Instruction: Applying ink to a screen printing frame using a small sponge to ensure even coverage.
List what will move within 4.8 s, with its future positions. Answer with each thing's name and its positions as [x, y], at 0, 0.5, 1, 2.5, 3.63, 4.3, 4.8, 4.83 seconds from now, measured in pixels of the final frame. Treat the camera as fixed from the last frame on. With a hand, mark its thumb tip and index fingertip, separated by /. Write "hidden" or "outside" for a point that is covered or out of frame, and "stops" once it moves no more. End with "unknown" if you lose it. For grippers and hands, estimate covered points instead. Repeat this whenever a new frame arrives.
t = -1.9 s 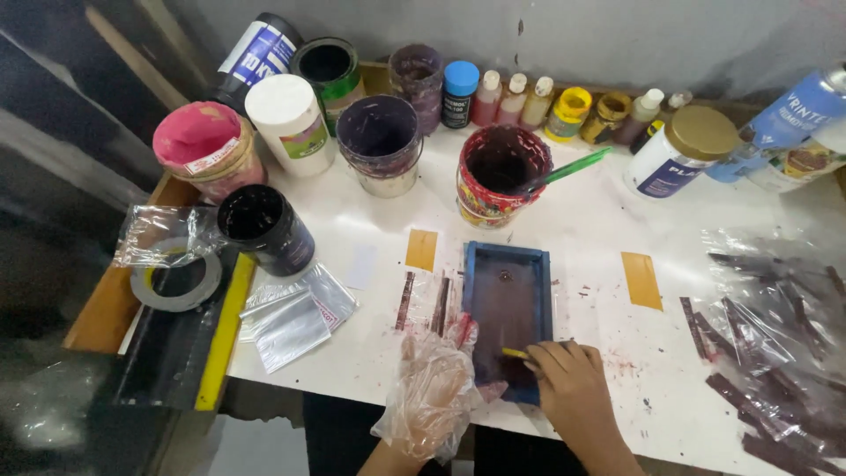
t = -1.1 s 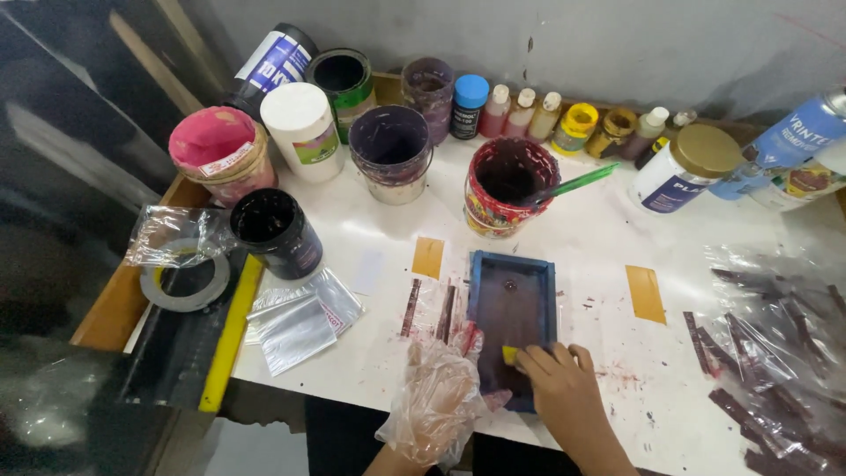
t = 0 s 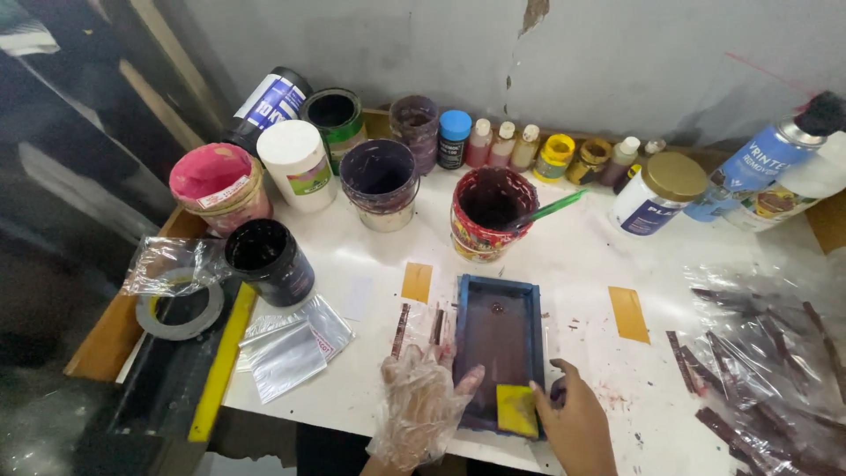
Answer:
blue screen printing frame: [500, 354] [500, 352] [523, 348] [546, 355] [546, 360] stops
small yellow sponge: [517, 410] [517, 410] [517, 410] [517, 410] [517, 410] [517, 410] [579, 404] [580, 404]
left hand: [477, 370]/[445, 357] [494, 378]/[446, 337] [489, 413]/[446, 359] [529, 382]/[505, 343] [525, 390]/[498, 381] [549, 416]/[510, 352] [545, 429]/[508, 358] [545, 428]/[509, 357]
right hand: [532, 382]/[552, 364] [531, 377]/[544, 367] [561, 379]/[568, 368] [588, 383]/[595, 370] [585, 386]/[595, 374] [587, 396]/[596, 372] [558, 460]/[568, 414] [561, 459]/[567, 416]

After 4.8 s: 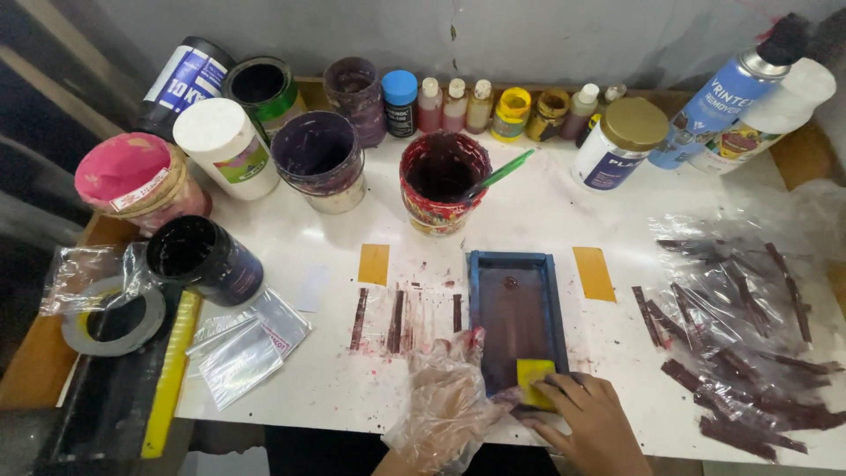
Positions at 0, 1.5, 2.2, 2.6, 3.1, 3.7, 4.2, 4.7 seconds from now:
small yellow sponge: [535, 381] [509, 305] [512, 319] [517, 360] [502, 300] [511, 367] [515, 327] [516, 362]
left hand: [514, 399]/[477, 330] [517, 388]/[469, 331] [519, 389]/[471, 330] [521, 388]/[474, 329] [521, 394]/[475, 332] [523, 396]/[478, 333] [521, 392]/[477, 329] [525, 379]/[497, 339]
right hand: [533, 425]/[537, 382] [531, 312]/[517, 295] [542, 336]/[518, 320] [548, 371]/[526, 354] [522, 311]/[509, 298] [542, 388]/[521, 365] [536, 345]/[524, 327] [547, 371]/[525, 355]

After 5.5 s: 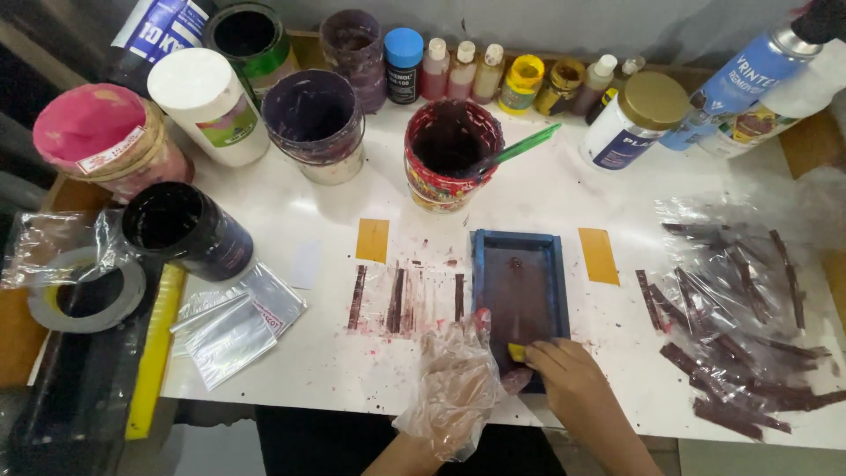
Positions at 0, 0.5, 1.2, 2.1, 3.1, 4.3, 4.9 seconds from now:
small yellow sponge: [518, 352] [525, 309] [526, 320] [514, 287] [527, 295] [523, 288] [529, 349]
right hand: [548, 369]/[526, 350] [550, 323]/[534, 307] [553, 338]/[530, 326] [541, 300]/[522, 288] [553, 306]/[539, 293] [538, 295]/[534, 291] [563, 354]/[542, 347]

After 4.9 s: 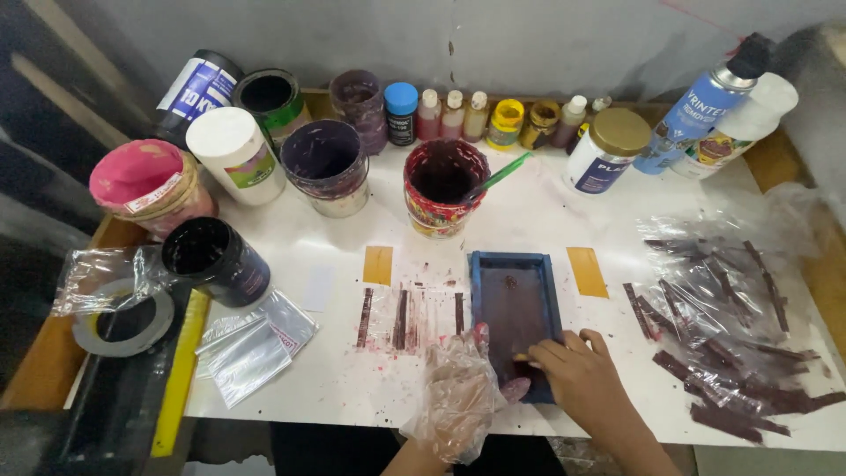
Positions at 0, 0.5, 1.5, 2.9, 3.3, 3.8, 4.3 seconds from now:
blue screen printing frame: [516, 327] [516, 327] [516, 327] [635, 309] [466, 355] [336, 365] [315, 358]
small yellow sponge: [522, 357] [503, 322] [530, 394] [255, 449] stops
left hand: [530, 382]/[483, 321] [529, 380]/[482, 322] [526, 384]/[478, 325] [462, 383]/[440, 334] [429, 395]/[399, 371] [303, 406]/[280, 395] [283, 397]/[255, 390]
right hand: [552, 358]/[532, 353] [531, 343]/[509, 334] [549, 366]/[536, 354] [673, 352]/[687, 341] [511, 377]/[519, 357] [438, 373]/[442, 346] [540, 347]/[539, 336]

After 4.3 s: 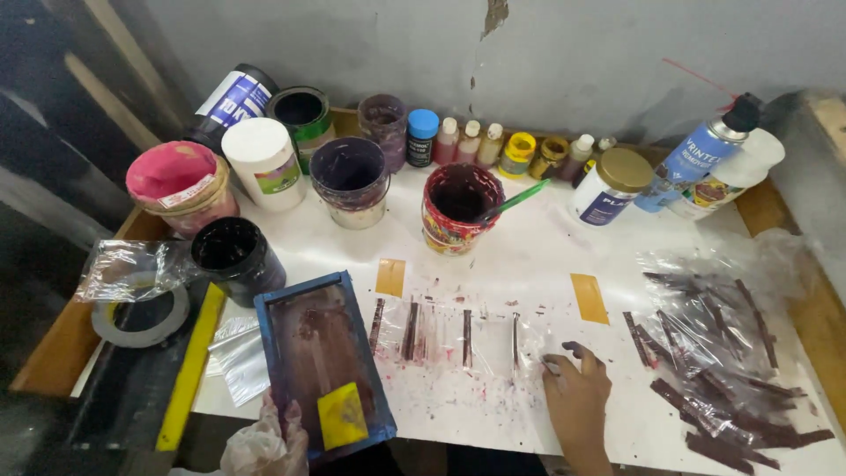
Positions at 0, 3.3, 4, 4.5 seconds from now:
blue screen printing frame: [324, 366] [373, 303] stops
left hand: [292, 403]/[262, 394] [292, 381]/[280, 348] [191, 452]/[170, 422] [226, 425]/[223, 406]
right hand: [544, 370]/[544, 359] [506, 379]/[503, 366] [285, 380]/[281, 374] [288, 388]/[295, 386]

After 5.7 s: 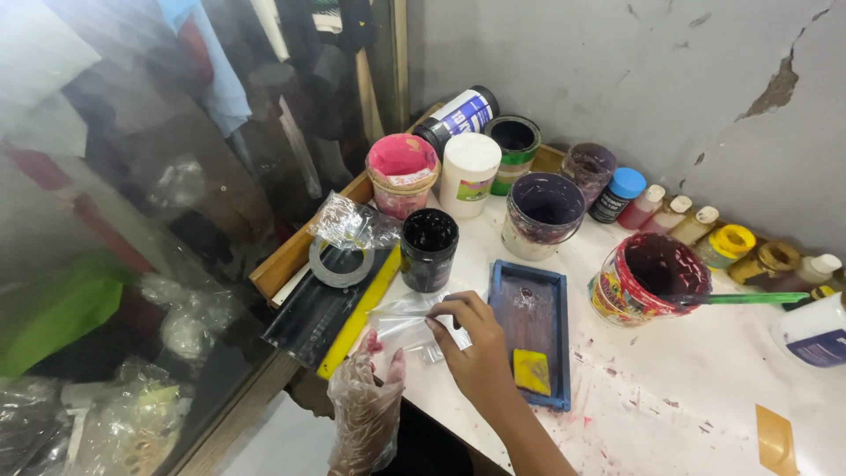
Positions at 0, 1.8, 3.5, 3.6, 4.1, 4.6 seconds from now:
plain clear plastic sheet: [420, 331] hidden outside outside outside [693, 458]
left hand: [399, 352]/[372, 335] [398, 337]/[366, 303] outside outside [674, 399]/[655, 405] [578, 351]/[588, 343]

